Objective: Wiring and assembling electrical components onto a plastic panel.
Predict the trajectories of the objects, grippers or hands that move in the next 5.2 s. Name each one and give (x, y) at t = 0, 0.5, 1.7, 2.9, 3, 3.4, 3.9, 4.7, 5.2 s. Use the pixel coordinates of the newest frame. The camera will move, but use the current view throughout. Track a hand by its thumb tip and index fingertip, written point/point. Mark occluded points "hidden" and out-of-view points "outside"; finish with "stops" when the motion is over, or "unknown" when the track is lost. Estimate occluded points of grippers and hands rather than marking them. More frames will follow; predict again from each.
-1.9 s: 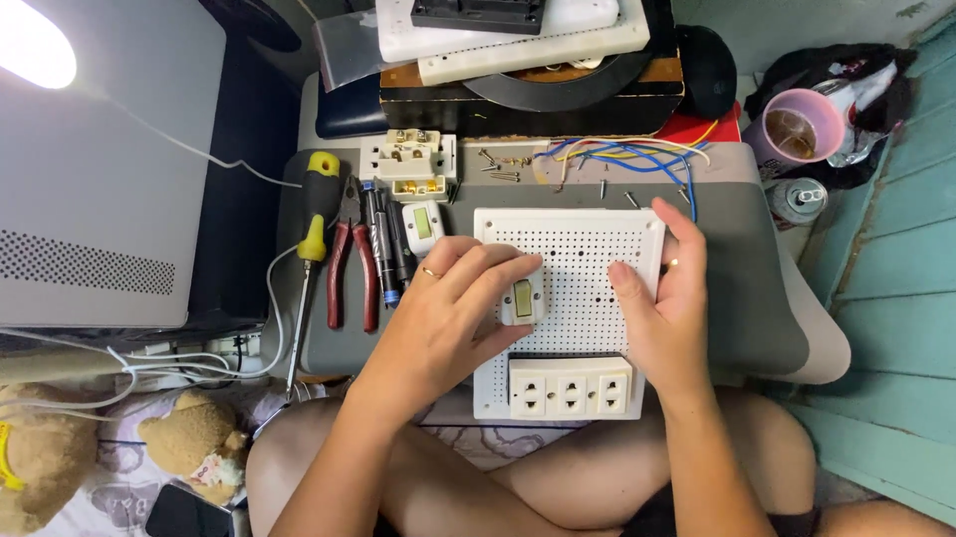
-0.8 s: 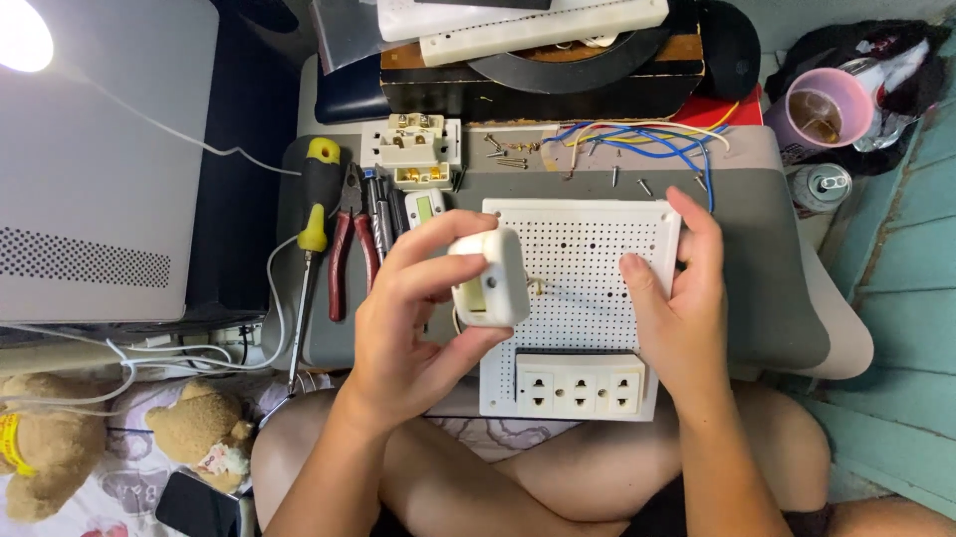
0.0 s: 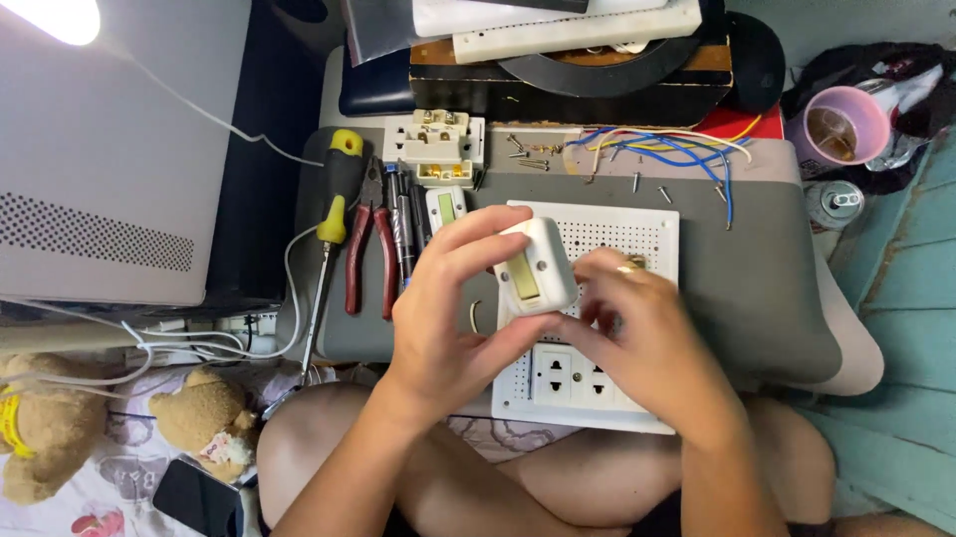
white rocker switch with yellow wires: (532, 270) (488, 253) hidden (478, 303) (476, 300) (472, 297) (484, 318) (481, 302) (480, 295)
left hand: (553, 314)/(518, 243) (518, 299)/(462, 230) (530, 278)/(524, 278) (535, 278)/(525, 300) (531, 273)/(521, 303) (530, 277)/(513, 304) (544, 297)/(532, 317) (537, 281)/(524, 307) (534, 277)/(521, 299)
right hand: (544, 321)/(558, 297) (571, 271)/(572, 265) (573, 297)/(568, 295) stops

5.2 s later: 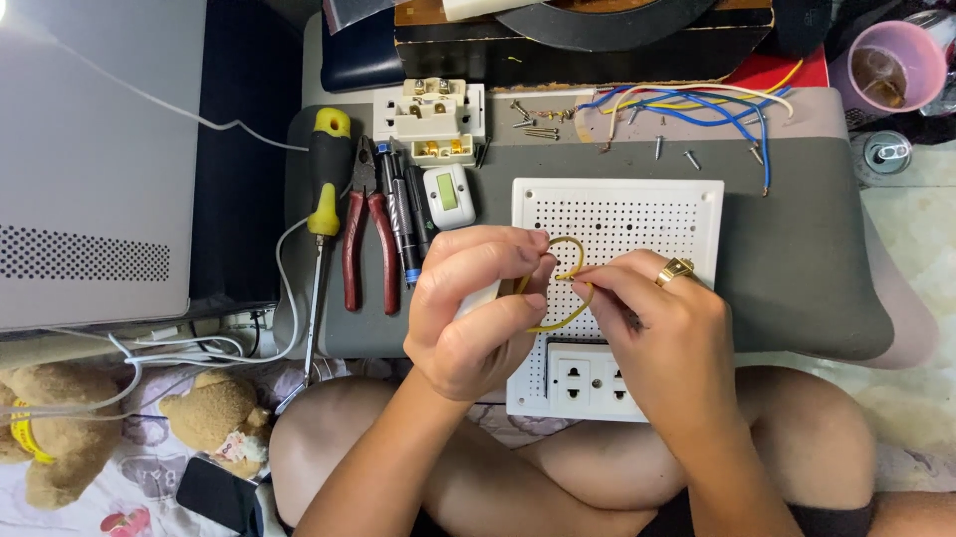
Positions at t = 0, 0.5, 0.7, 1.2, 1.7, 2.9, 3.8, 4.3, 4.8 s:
white perforated plastic panel with socket strip: (609, 298) (609, 298) (609, 298) (609, 298) (609, 298) (632, 302) (705, 229) (727, 261) (735, 274)
white rocker switch with yellow wires: (482, 297) (521, 316) (534, 322) (565, 338) (556, 341) (624, 353) (769, 365) (782, 358) (783, 361)
left hand: (545, 272)/(531, 300) (539, 299)/(566, 281) (573, 316)/(587, 280) (585, 381)/(577, 281) (533, 372)/(591, 283) (545, 291)/(528, 294) (519, 353)/(593, 313) (618, 320)/(650, 309) (579, 248)/(583, 271)
right hand: (582, 280)/(587, 285) (572, 295)/(593, 241) (575, 312)/(578, 246) (596, 311)/(579, 308) (587, 382)/(623, 300) (592, 409)/(651, 321) (818, 400)/(805, 298) (853, 389)/(807, 291) (856, 396)/(801, 297)

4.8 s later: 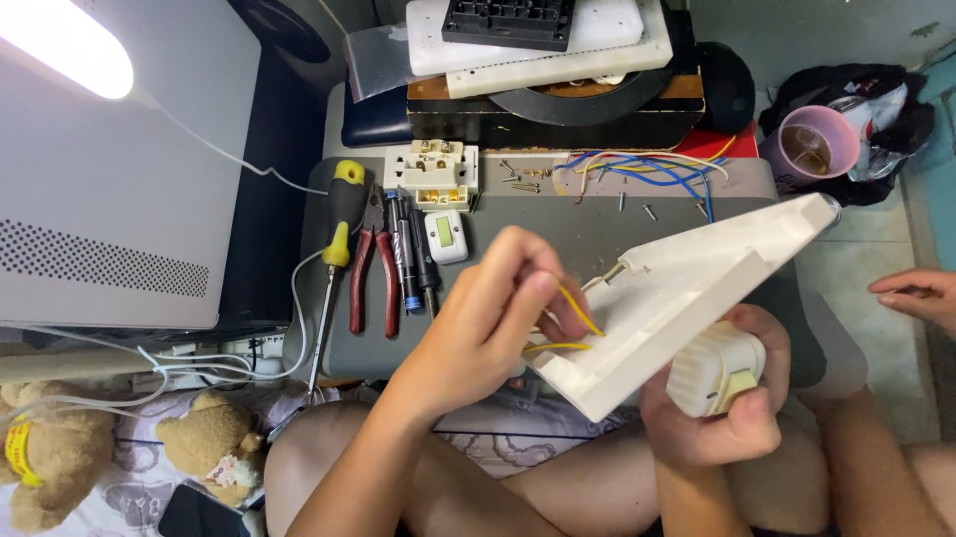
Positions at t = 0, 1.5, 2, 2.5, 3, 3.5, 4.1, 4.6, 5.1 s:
white perforated plastic panel with socket strip: (677, 301) (594, 231) (605, 236) (607, 240) (636, 252) (637, 250) (638, 249) (657, 279) (671, 297)
white rocker switch with yellow wires: (715, 371) (654, 349) (655, 345) (606, 346) (608, 341) (614, 342) (587, 349) (596, 378) (632, 391)
left hand: (547, 273)/(551, 292) (437, 257)/(463, 265) (496, 289)/(500, 260) (452, 249)/(428, 233) (457, 251)/(422, 225) (515, 297)/(532, 301) (476, 282)/(478, 289) (488, 291)/(486, 301) (523, 333)/(569, 336)
right hand: (767, 395)/(728, 320) (630, 382)/(658, 301) (647, 386)/(667, 306) (581, 383)/(622, 315) (611, 383)/(630, 301) (620, 380)/(638, 298) (555, 374)/(602, 311) (561, 397)/(631, 348) (602, 415)/(661, 359)

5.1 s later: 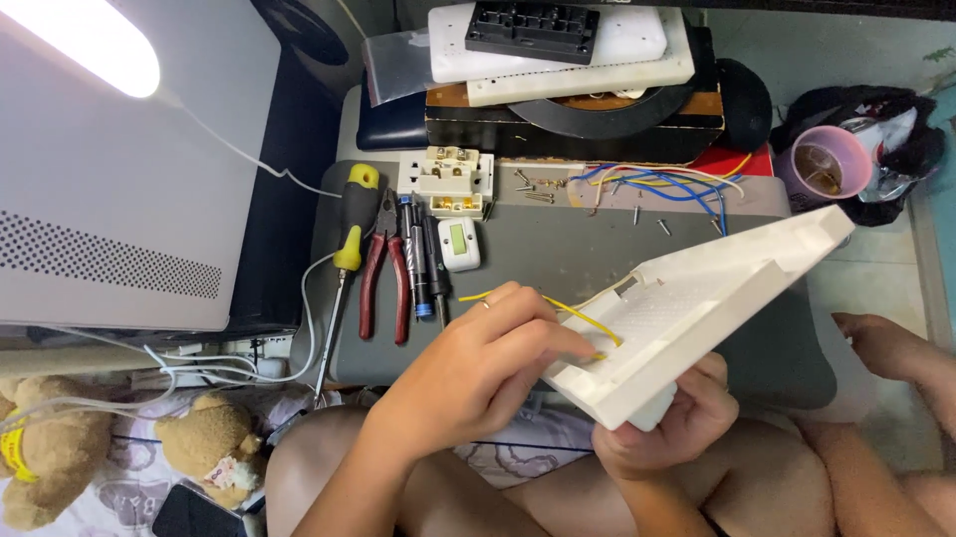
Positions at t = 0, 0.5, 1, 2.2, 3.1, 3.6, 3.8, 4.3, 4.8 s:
white perforated plastic panel with socket strip: (690, 313) (692, 310) (687, 300) (613, 297) (623, 349) (600, 393) (609, 363) (607, 350) (605, 343)
white rocker switch with yellow wires: (650, 407) (646, 404) (637, 393) (546, 326) (565, 344) (561, 359) (563, 346) (566, 334) (565, 330)
left hand: (547, 345)/(593, 350) (554, 351)/(582, 343) (548, 338)/(559, 340) (538, 350)/(508, 258) (562, 388)/(581, 305) (563, 414)/(576, 317) (559, 386)/(586, 314) (564, 365)/(574, 297) (552, 356)/(558, 298)
right hand: (620, 431)/(680, 376) (633, 415)/(679, 380) (587, 397)/(676, 378) (675, 318)/(700, 268) (704, 343)/(697, 292) (672, 379)/(653, 345) (661, 371)/(672, 353) (575, 395)/(582, 302) (583, 362)/(569, 305)

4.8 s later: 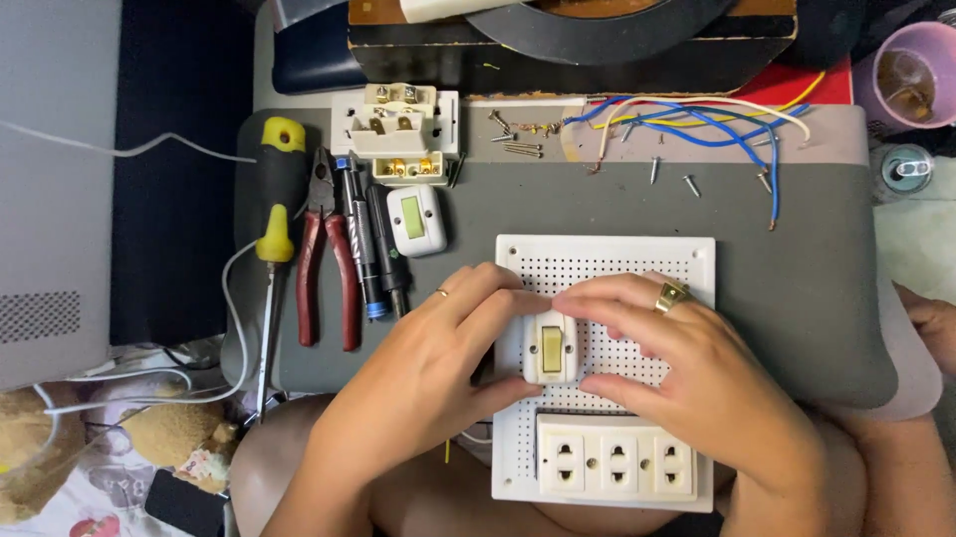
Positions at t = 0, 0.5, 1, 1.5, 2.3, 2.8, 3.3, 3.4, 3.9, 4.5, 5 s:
white perforated plastic panel with socket strip: (603, 367) (607, 360) (602, 329) (601, 319) (605, 351) (615, 389) (607, 370) (607, 369) (622, 389) (626, 393) (612, 374)
white rocker switch with yellow wires: (551, 348) (555, 351) (553, 352) (552, 350) (551, 368) (553, 393) (528, 362) (527, 363) (531, 366) (554, 385) (553, 382)
left hand: (533, 384)/(540, 312) (537, 372)/(551, 302) (537, 325)/(547, 303) (532, 344)/(550, 315) (527, 387)/(534, 323) (532, 419)/(543, 361) (511, 390)/(525, 321) (534, 388)/(534, 324) (538, 404)/(544, 325) (559, 417)/(568, 340) (550, 400)/(572, 344)
right hand: (575, 384)/(558, 311) (565, 397)/(567, 312) (570, 389)/(570, 334) (593, 339)/(558, 320) (562, 388)/(573, 327) (572, 417)/(604, 338) (662, 326)/(724, 246) (664, 333)/(734, 247) (710, 345)/(749, 251) (715, 352)/(755, 255) (701, 328)/(741, 241)

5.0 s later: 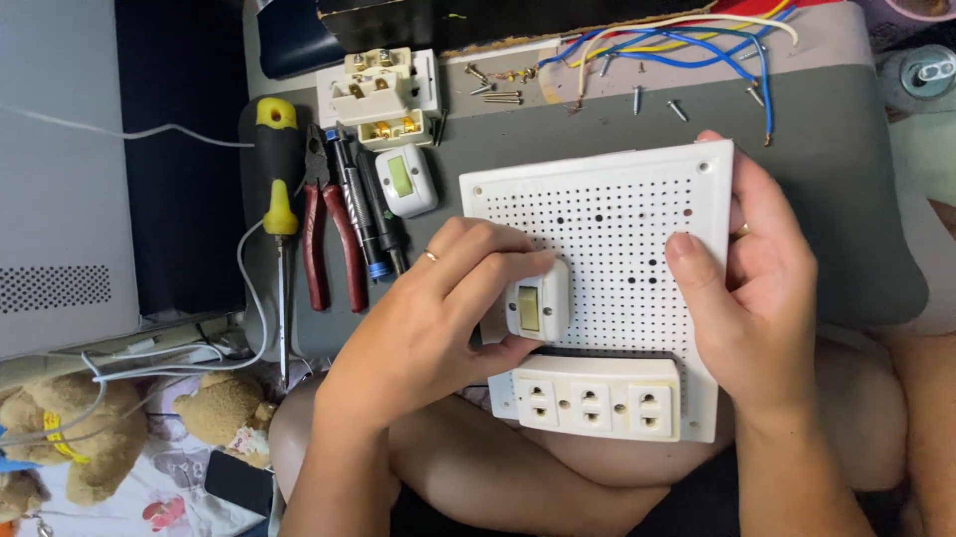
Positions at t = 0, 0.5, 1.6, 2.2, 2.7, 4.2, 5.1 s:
white perforated plastic panel with socket strip: (597, 295) (597, 289) (589, 272) (590, 270) (596, 273) (599, 267) (567, 224)
white rocker switch with yellow wires: (535, 303) (529, 295) (534, 295) (532, 292) (537, 294) (538, 289) (537, 269)
left hand: (537, 323)/(546, 260) (535, 322)/(538, 253) (521, 315)/(536, 245) (517, 314)/(530, 250) (525, 321)/(537, 244) (519, 326)/(529, 240) (518, 256)/(523, 261)
right hand: (678, 235)/(713, 144) (672, 230)/(698, 143) (661, 230)/(716, 149) (658, 232)/(712, 146) (667, 235)/(715, 150) (674, 240)/(722, 148) (563, 235)/(540, 244)

